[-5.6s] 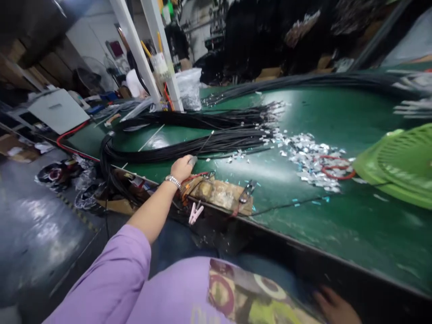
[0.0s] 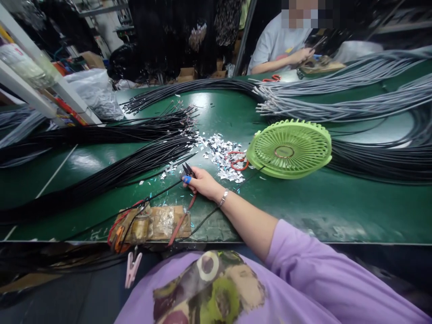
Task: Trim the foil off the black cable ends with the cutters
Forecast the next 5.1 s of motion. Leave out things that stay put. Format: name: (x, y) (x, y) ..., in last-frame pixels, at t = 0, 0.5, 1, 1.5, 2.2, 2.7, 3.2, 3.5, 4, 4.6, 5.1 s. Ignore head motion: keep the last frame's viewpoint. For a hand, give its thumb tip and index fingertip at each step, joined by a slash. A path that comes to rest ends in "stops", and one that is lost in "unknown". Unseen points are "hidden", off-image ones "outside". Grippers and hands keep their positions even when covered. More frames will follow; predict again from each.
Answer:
small cutters: (188, 172) (189, 172) (190, 172) (193, 170) (181, 177) stops
single black cable: (172, 186) (172, 188) (167, 188) (177, 175) (174, 175) stops
right hand: (179, 180)/(183, 178) (178, 181)/(184, 178) (179, 177)/(183, 177) (181, 172)/(185, 176) (178, 179)/(184, 185) (178, 180)/(186, 188) stops

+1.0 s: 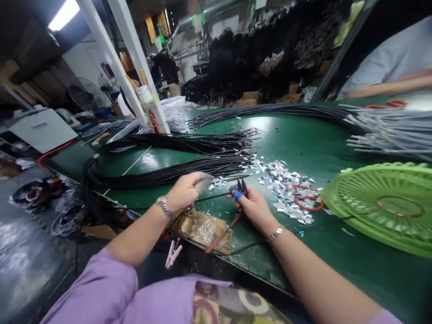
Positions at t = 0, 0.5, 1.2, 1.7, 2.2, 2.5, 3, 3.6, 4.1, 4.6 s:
small cutters: (242, 189) (246, 188) (232, 190) stops
single black cable: (215, 196) (228, 188) (224, 187) (224, 188) (223, 186) stops
left hand: (215, 184)/(216, 185) (234, 187)/(226, 197) (221, 189)/(222, 188) (219, 191)/(221, 188) (225, 187)/(220, 192) (230, 187)/(221, 190) (228, 184)/(220, 190) (225, 189)/(221, 190) (225, 188)/(223, 186) (228, 184)/(221, 192)
right hand: (231, 190)/(233, 192) (234, 185)/(235, 191) (230, 191)/(233, 200) (230, 191)/(235, 203) stops

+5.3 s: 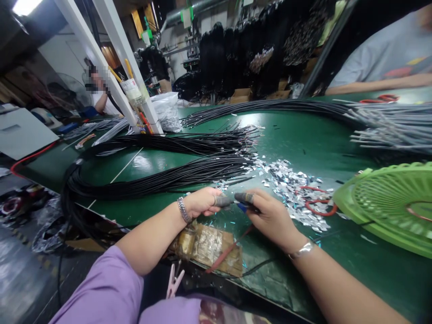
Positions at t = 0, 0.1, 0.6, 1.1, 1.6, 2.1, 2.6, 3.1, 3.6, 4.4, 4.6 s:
small cutters: (248, 206) (248, 206) (245, 204) (257, 194) (252, 199) (253, 198) (250, 200) (251, 198) (242, 198) (260, 200) (259, 200)
single black cable: (231, 201) (231, 201) (232, 213) (231, 194) (230, 200) (232, 199) (231, 201) (226, 192) (229, 194) (234, 199) (234, 202)
left hand: (235, 201)/(226, 207) (233, 203)/(224, 207) (233, 219)/(228, 220) (237, 199)/(227, 200) (229, 203)/(228, 204) (240, 201)/(228, 204) (233, 204)/(230, 205) (228, 189)/(223, 194) (237, 191)/(226, 199) (241, 202)/(228, 205) (240, 204)/(230, 208)
right hand: (249, 205)/(237, 203) (249, 207)/(240, 208) (235, 209)/(245, 215) (239, 197)/(240, 194) (232, 200)/(236, 202) (234, 202)/(239, 202) (236, 207)/(240, 206) (242, 196)/(240, 196) (240, 201)/(236, 203) (237, 199)/(239, 203) (238, 202)/(242, 209)

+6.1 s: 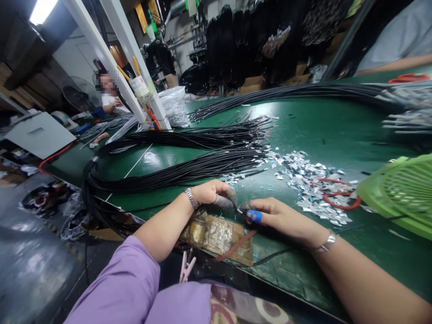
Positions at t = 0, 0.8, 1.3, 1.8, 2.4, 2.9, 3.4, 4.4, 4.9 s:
small cutters: (247, 214) (257, 189) (267, 192) (265, 192) (265, 191) (262, 194) (261, 195) (272, 188) (263, 192)
single black cable: (237, 209) (237, 187) (240, 192) (241, 197) (239, 197) (241, 202) (241, 203) (242, 194) (240, 193)
left hand: (236, 213)/(235, 204) (243, 190)/(233, 190) (235, 194)/(235, 196) (237, 202)/(235, 204) (236, 199)/(232, 201) (237, 204)/(232, 205) (236, 206)/(232, 207) (238, 198)/(235, 199) (246, 198)/(234, 202)
right hand: (245, 213)/(251, 224) (250, 187)/(253, 197) (248, 193)/(246, 188) (250, 194)/(249, 195) (243, 198)/(247, 193) (247, 201)/(249, 201) (246, 203)/(249, 203) (249, 189)/(251, 189) (244, 193)/(246, 196)

